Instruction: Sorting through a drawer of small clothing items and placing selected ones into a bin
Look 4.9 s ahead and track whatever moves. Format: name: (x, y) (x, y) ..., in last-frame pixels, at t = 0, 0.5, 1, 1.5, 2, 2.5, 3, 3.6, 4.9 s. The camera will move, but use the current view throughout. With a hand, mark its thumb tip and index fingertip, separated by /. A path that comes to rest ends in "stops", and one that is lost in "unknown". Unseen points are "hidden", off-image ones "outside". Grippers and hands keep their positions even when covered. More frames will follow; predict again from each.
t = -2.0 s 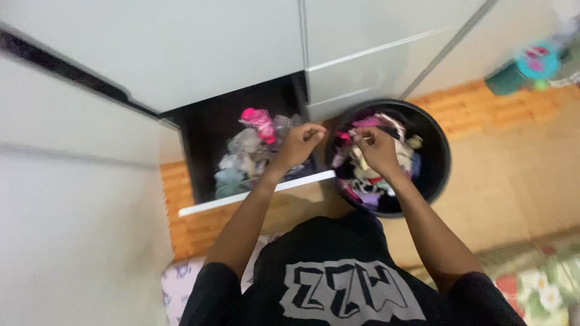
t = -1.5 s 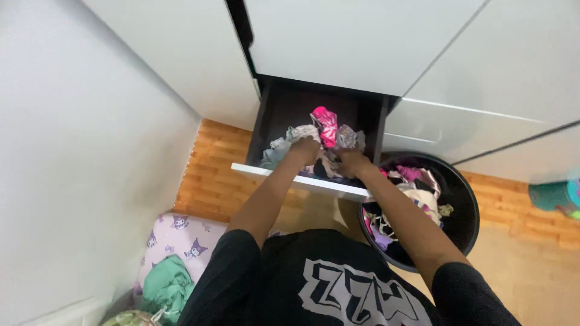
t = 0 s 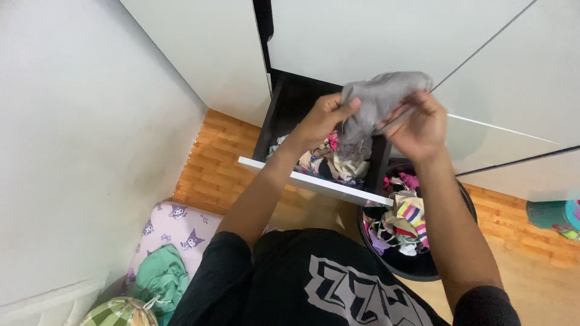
gray cloth mask with ties: (381, 100) (390, 78) (376, 100) (373, 126) (358, 148) (366, 146) (411, 127) (356, 149) (448, 125)
left hand: (355, 103)/(364, 110) (361, 88)/(365, 61) (341, 91)/(345, 89) (351, 129)/(349, 96) (346, 112)/(342, 116) (341, 115)/(337, 115) (293, 93)/(295, 98) (367, 138)/(368, 115) (388, 108)/(383, 94)
right hand: (424, 89)/(397, 94) (412, 88)/(404, 84) (403, 110)/(407, 111) (371, 135)/(373, 120) (369, 147)/(397, 123) (380, 127)/(379, 140) (439, 105)/(427, 118) (365, 128)/(372, 133) (453, 150)/(464, 147)

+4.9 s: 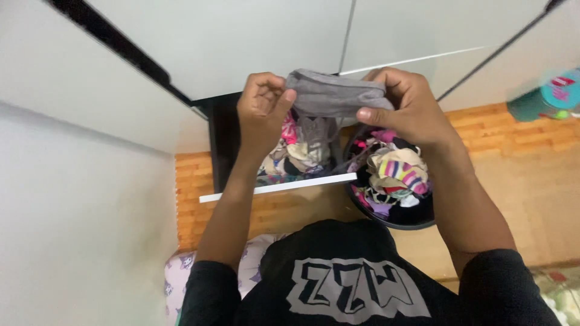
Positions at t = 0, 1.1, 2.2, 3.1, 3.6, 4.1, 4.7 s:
gray cloth mask with ties: hidden hidden (500, 145) (299, 198) stops
cream knit mask: (300, 154) (300, 154) (300, 154) (296, 146) (284, 140) (286, 136) (282, 128)
left hand: (292, 93)/(281, 82) (324, 113)/(337, 110) (406, 190)/(424, 175) (288, 140)/(288, 137) (248, 112)/(262, 112) (267, 127)/(274, 118) (282, 124)/(279, 124)
right hand: (361, 111)/(372, 102) (430, 117)/(441, 96) (494, 166)/(495, 155) (295, 156)/(292, 136) (295, 127)/(288, 131) (304, 122)/(305, 124) (289, 135)/(293, 126)

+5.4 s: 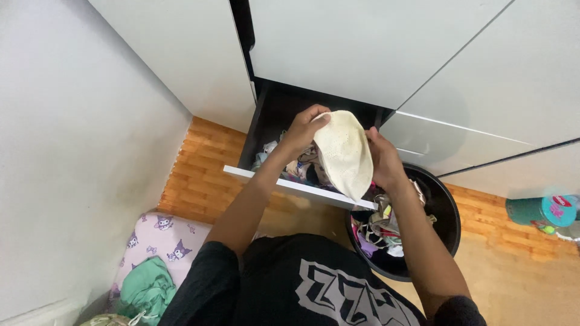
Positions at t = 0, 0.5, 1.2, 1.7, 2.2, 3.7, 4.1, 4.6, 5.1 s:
cream knit mask: (345, 152) (347, 150) (359, 142) (347, 141) (350, 143) (402, 208) stops
white patterned mask with ties: (293, 138) (293, 138) (293, 138) (293, 138) (293, 138) (293, 138) (296, 137) (300, 136) (333, 140)
left hand: (329, 116)/(333, 117) (342, 117)/(335, 100) (333, 140)/(336, 125) (312, 123)/(335, 118) (338, 135)/(345, 132) (336, 164)/(339, 157) (314, 155)/(301, 143) (309, 142)/(304, 139) (323, 124)/(325, 129)
right hand: (366, 132)/(354, 135) (367, 140)/(363, 132) (380, 140)/(384, 131) (375, 136)/(378, 134) (373, 141)/(371, 135) (351, 172)/(349, 164) (325, 182)/(321, 174) (325, 181)/(323, 170) (334, 144)/(340, 129)

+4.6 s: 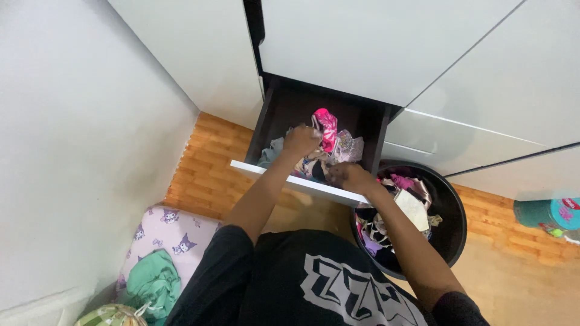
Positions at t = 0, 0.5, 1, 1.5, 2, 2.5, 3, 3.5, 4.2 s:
white patterned mask with ties: (309, 136) (345, 140) (384, 129) (379, 132) (415, 142) (420, 139) (475, 131) (378, 137) (372, 138)
left hand: (318, 142)/(313, 139) (335, 124)/(336, 129) (335, 129)/(333, 131) (308, 121)/(312, 117) (323, 157)/(325, 158) (308, 128)/(308, 139) (263, 97)/(267, 103) (354, 135)/(345, 101) (341, 124)/(350, 121)
right hand: (333, 182)/(331, 170) (345, 144)/(351, 129) (419, 108)/(408, 115) (414, 127)/(411, 128) (462, 118)/(455, 115) (457, 114)/(452, 123) (530, 112)/(516, 126) (408, 122)/(395, 128) (401, 132)/(403, 125)

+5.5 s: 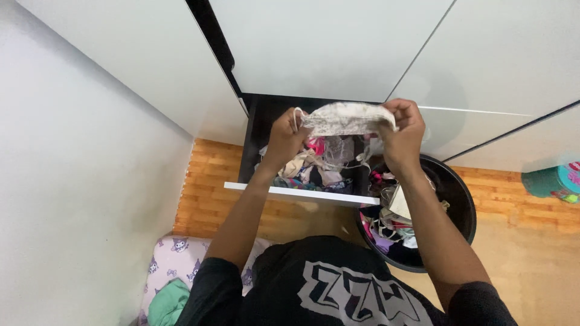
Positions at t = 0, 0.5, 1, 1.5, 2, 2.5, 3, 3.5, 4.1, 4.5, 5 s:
white patterned mask with ties: (348, 120) (342, 130) (335, 126) (363, 121) (453, 89) (360, 131) (329, 118) (430, 167) (402, 212) (398, 243) (398, 243)
beige stretchy fabric sleeve: (300, 164) (300, 164) (300, 164) (300, 164) (300, 164) (300, 164) (300, 164) (300, 164) (300, 164) (312, 163) (296, 137)
left hand: (313, 129)/(308, 124) (308, 137)/(307, 122) (304, 121)/(303, 128) (314, 137)/(313, 120) (261, 113)/(261, 111) (346, 130)/(350, 124) (327, 114)/(329, 104) (417, 188)/(432, 161) (393, 200)/(410, 189) (310, 161)/(309, 149) (292, 140)/(295, 133)
right hand: (372, 120)/(378, 110) (362, 135)/(361, 127) (363, 133)/(363, 122) (397, 108)/(399, 105) (493, 89)/(501, 85) (384, 136)/(374, 133) (395, 149)/(391, 133) (415, 174)/(425, 151) (418, 216)/(435, 199) (352, 184)/(354, 174) (329, 177)/(329, 163)

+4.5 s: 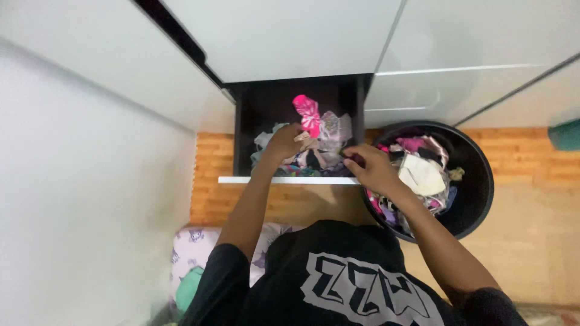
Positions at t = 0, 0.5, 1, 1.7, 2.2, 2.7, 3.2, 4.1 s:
beige stretchy fabric sleeve: (306, 145) (287, 120) (286, 133) (281, 125) (286, 119) (301, 126) (342, 114) (354, 112)
left hand: (306, 142)/(303, 130) (285, 123)/(287, 115) (284, 125)/(295, 120) (257, 104)/(259, 99) (228, 93)/(235, 91) (243, 116)/(225, 97) (271, 127)/(272, 126) (263, 97)/(271, 111)
right hand: (347, 163)/(348, 152) (325, 157)/(323, 143) (315, 149)/(314, 136) (309, 148)/(310, 143) (326, 130)/(317, 106) (366, 132)/(362, 132) (410, 79)/(407, 79) (446, 79)/(438, 87)

